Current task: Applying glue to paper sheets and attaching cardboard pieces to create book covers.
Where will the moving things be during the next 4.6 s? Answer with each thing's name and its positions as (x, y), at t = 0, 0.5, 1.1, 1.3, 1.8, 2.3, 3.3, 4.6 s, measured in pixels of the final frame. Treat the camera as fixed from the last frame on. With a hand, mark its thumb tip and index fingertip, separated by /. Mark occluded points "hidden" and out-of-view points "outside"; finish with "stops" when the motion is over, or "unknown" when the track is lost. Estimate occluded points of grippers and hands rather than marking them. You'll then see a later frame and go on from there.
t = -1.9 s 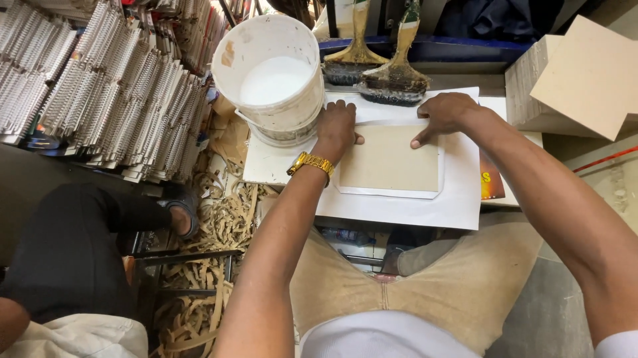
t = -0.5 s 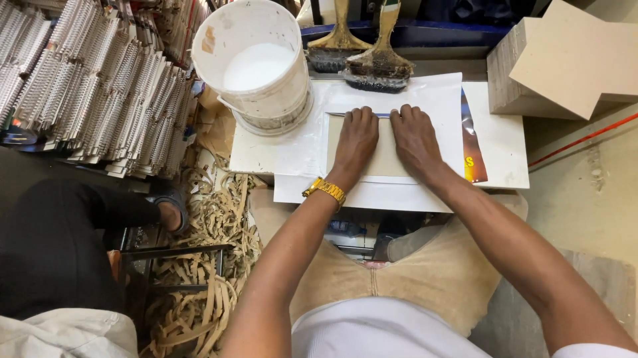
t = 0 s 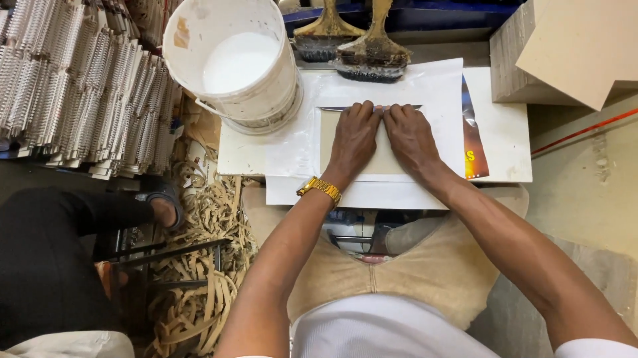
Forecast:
left hand: (369, 122)/(381, 114) (364, 120)/(376, 107) (344, 128)/(329, 118) (342, 131)/(332, 119) (379, 124)/(378, 112) (366, 119)/(373, 114) (368, 132)/(335, 113) (343, 137)/(350, 134)
right hand: (393, 121)/(389, 121) (393, 125)/(381, 111) (394, 126)/(411, 117) (393, 126)/(410, 121) (392, 128)/(386, 111) (390, 128)/(375, 107) (403, 133)/(405, 110) (364, 110)/(380, 106)

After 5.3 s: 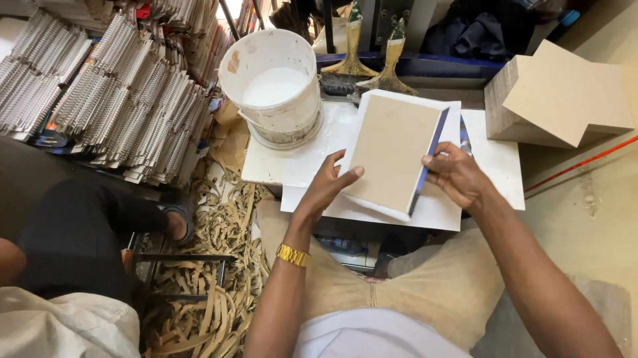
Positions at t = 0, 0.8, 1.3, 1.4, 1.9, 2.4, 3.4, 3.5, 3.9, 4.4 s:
cardboard panel with blue-edged cover paper: (394, 153) (374, 157) (376, 166) stops
left hand: (354, 166)/(345, 152) (351, 138)/(355, 123) (353, 144)/(361, 131) (353, 146)/(361, 132) (339, 142)/(340, 140) (366, 146)/(369, 141) (369, 151)/(373, 137) (369, 152)/(370, 137) (359, 150)/(341, 140) (357, 150)/(334, 145)
right hand: (425, 156)/(433, 147) (395, 135)/(396, 123) (375, 157)/(371, 128) (375, 157)/(374, 131) (386, 146)/(407, 134) (392, 145)/(380, 139) (387, 147)/(380, 139) (393, 149)/(389, 143) (410, 154)/(413, 146) (411, 157)/(414, 150)

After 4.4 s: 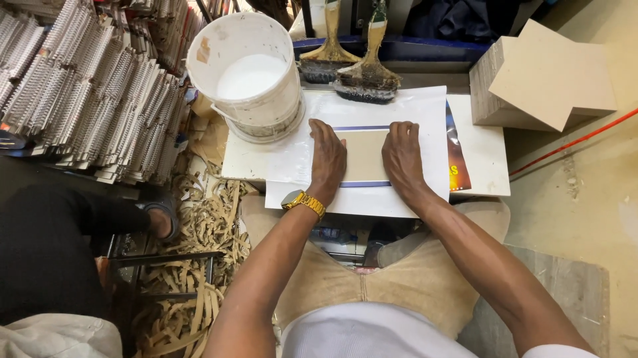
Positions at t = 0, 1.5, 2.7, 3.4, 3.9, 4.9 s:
left hand: (343, 142)/(319, 138) (347, 143)/(329, 129) (352, 150)/(353, 132) (359, 146)/(341, 125) (349, 156)/(323, 140) (359, 186)/(358, 184)
right hand: (398, 147)/(401, 139) (403, 151)/(398, 132) (381, 145)/(373, 127) (379, 145)/(364, 128) (387, 145)/(384, 127) (369, 119)/(373, 125)

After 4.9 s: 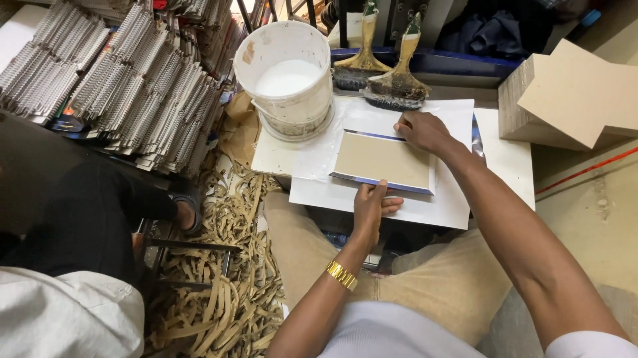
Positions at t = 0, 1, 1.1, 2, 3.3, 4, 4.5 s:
cardboard panel with blue-edged cover paper: (384, 162) (26, 61) outside hidden hidden hidden hidden
wide wooden glue brush: (399, 80) (399, 80) (399, 80) (399, 80) outside (280, 21) (337, 45)
left hand: (383, 186)/(382, 185) (33, 103)/(47, 104) outside (83, 97)/(77, 96) (324, 140)/(322, 153) stops
right hand: (396, 125)/(400, 131) (388, 148)/(385, 151) (388, 148)/(385, 151) (387, 150)/(385, 149) outside (267, 17)/(270, 7) (331, 21)/(337, 22)

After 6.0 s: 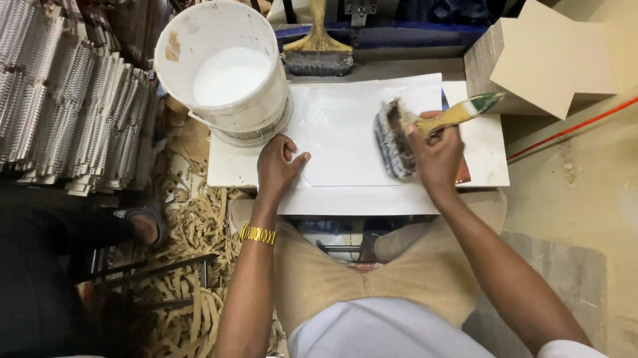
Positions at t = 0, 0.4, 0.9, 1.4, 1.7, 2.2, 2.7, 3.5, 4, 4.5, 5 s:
wide wooden glue brush: (413, 131) (398, 156) (354, 178) (321, 185) (330, 186) (330, 122) (411, 104) (407, 151) (369, 225) (326, 198) (352, 113)
left hand: (307, 160)/(293, 155) (309, 163)/(296, 161) (294, 147)/(293, 152) (262, 140)/(281, 150) (261, 140)/(280, 152) (258, 146)/(275, 161) (265, 142)/(277, 161) (271, 141)/(279, 160) (270, 141)/(279, 163) (239, 146)/(265, 159) (244, 145)/(265, 160)
right hand: (412, 131)/(426, 123) (405, 167)/(402, 160) (351, 186)/(343, 181) (312, 196)/(306, 188) (329, 206)/(322, 194) (320, 118)/(326, 103) (407, 99)/(419, 89) (414, 148)/(427, 141) (366, 227)/(354, 224) (329, 199)/(318, 187) (350, 107)/(361, 95)

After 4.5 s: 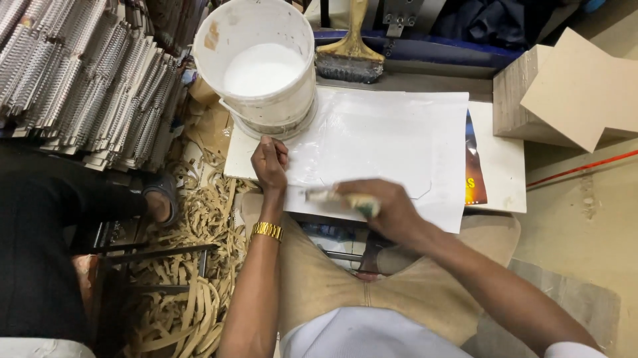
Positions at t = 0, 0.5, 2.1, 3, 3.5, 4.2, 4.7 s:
wide wooden glue brush: (344, 201) (378, 122) (381, 74) stops
plain tan cardboard panel: (579, 89) (579, 89) (589, 65) (383, 155) stops
left hand: (264, 138)/(286, 154) (269, 137)/(287, 155) (318, 145)/(315, 144) (327, 166)/(331, 141) stops
right hand: (347, 201)/(338, 189) (377, 115)/(389, 104) outside/(620, 153) (420, 174)/(438, 159) (418, 173)/(436, 156) (428, 175)/(430, 158) (429, 178)/(428, 159)

